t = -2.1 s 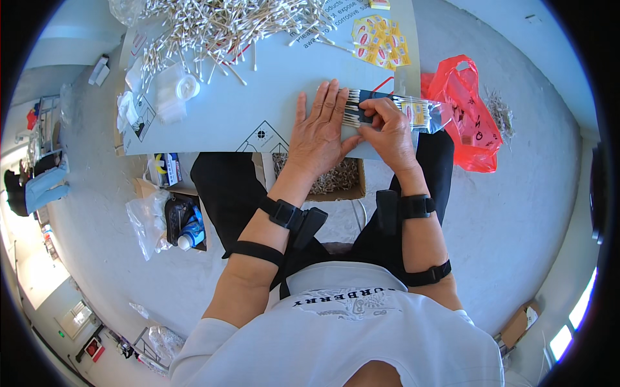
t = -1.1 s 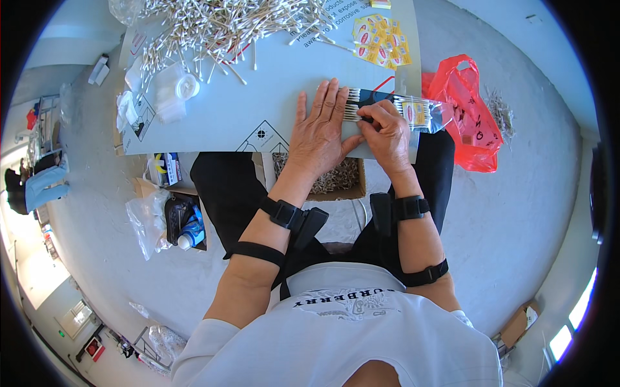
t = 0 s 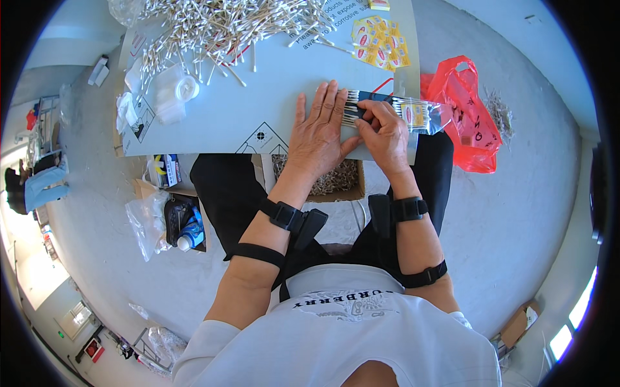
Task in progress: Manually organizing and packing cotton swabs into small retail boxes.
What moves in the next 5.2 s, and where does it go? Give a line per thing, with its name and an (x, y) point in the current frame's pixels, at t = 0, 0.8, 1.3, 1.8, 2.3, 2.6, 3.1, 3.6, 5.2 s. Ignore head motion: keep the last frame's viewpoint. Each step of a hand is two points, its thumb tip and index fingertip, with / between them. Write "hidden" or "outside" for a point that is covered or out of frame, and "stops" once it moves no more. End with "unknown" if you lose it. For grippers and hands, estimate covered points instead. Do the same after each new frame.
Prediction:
right hand: (359, 124)/(361, 109) (360, 117)/(361, 101) (355, 91)/(358, 85) (351, 56)/(352, 58) (380, 87)/(375, 76) (374, 97)/(372, 79) (381, 90)/(375, 74) (369, 125)/(368, 92) (376, 130)/(382, 103)

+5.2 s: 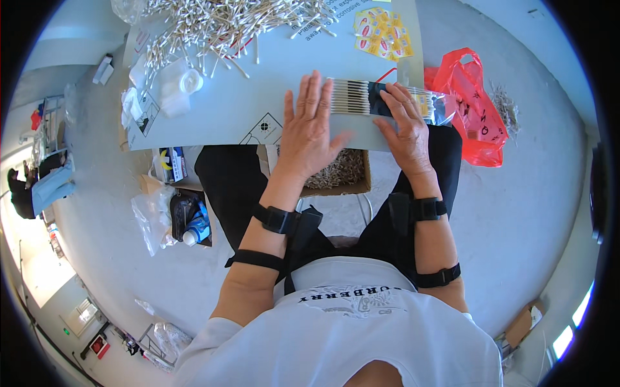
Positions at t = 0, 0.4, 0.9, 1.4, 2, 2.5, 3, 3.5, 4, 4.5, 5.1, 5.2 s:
bunch of cotton swabs: (348, 97) (355, 97) (354, 96) (358, 96) (385, 95) (400, 101) (405, 102) (406, 101) (407, 101) (419, 105) stops
clear packet with yellow label: (431, 106) (431, 106) (431, 106) (416, 103) (413, 103) (410, 104) (419, 104) (415, 104) (419, 105) (420, 106) (426, 103) (426, 103)
right hand: (379, 120)/(384, 93) (365, 118)/(367, 83) (364, 118)/(363, 85) (412, 99)/(421, 75) unknown

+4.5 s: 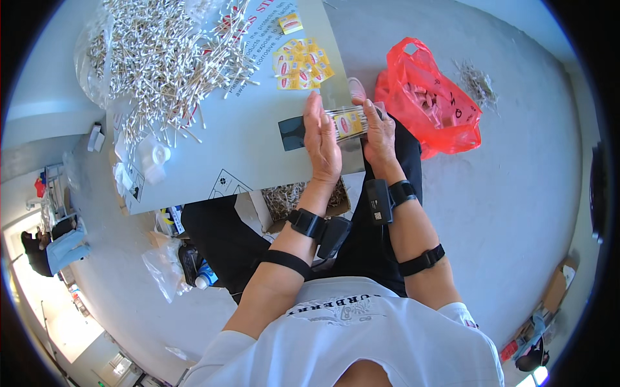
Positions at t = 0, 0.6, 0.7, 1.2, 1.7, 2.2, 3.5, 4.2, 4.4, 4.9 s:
left hand: (326, 116)/(313, 94) (243, 130)/(240, 123) (241, 122)/(237, 117) (244, 133)/(244, 130) (245, 117)/(239, 99) (242, 103)/(236, 90) (232, 117)/(227, 103) (269, 151)/(260, 143) (217, 139)/(206, 140) (240, 144)/(234, 139)
right hand: (366, 101)/(354, 101) (396, 96)/(399, 89) (367, 100)/(367, 94) (280, 125)/(278, 116) (252, 80)/(259, 77) (261, 80)/(264, 83) (256, 88)/(265, 79) (272, 136)/(270, 132) (269, 147)/(267, 134) (273, 149)/(266, 125)

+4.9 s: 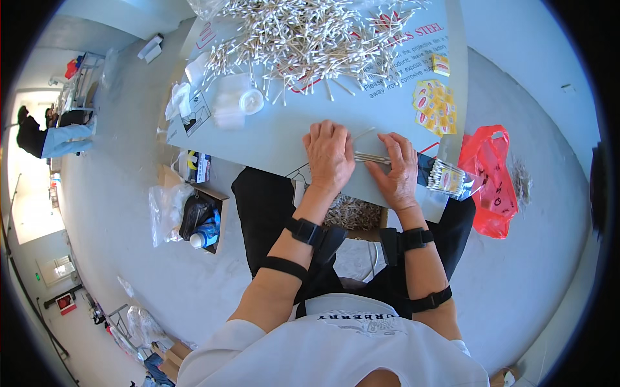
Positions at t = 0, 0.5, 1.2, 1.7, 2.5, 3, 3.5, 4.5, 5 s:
left hand: (341, 139)/(339, 132) (295, 114)/(289, 113) (338, 92)/(341, 88) (351, 96)/(355, 87) (337, 106)/(333, 104) (344, 109)/(344, 100) (314, 93)/(316, 90) (348, 112)/(344, 113) (351, 87)/(351, 84)

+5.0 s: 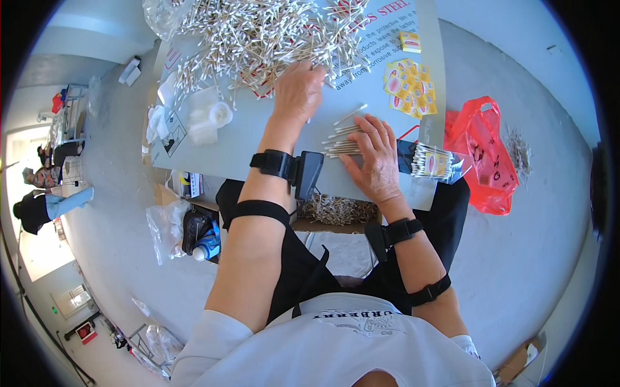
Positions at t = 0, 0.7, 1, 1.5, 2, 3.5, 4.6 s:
bunch of cotton swabs: (343, 142) (343, 141) (342, 140) (352, 137) (357, 131) (365, 140) (365, 143)
left hand: (320, 81)/(318, 79) (330, 98)/(329, 98) (300, 117)/(296, 119) (332, 168)/(326, 163) (345, 126)/(350, 106) (358, 145)/(356, 143) (370, 163)/(359, 119)
right hand: (347, 156)/(354, 137) (343, 156)/(359, 122) (342, 154)/(358, 119) (364, 155)/(365, 127) (354, 163)/(355, 150) (403, 127)/(394, 110) (384, 155)/(383, 147)

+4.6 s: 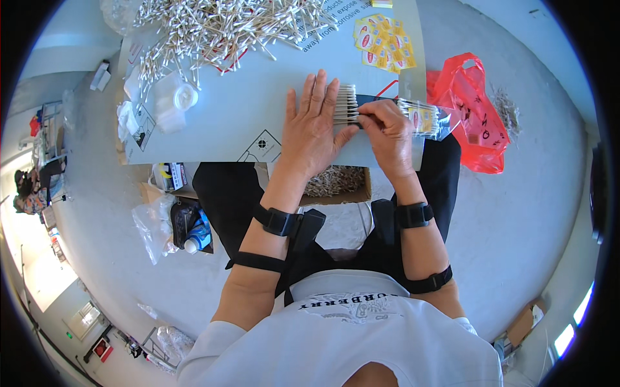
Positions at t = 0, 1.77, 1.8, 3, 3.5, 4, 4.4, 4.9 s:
right hand: (364, 116)/(363, 107) (363, 124)/(357, 95) (362, 123)/(357, 96) (369, 120)/(373, 119) (368, 125)/(373, 122) (368, 118)/(374, 116) stops

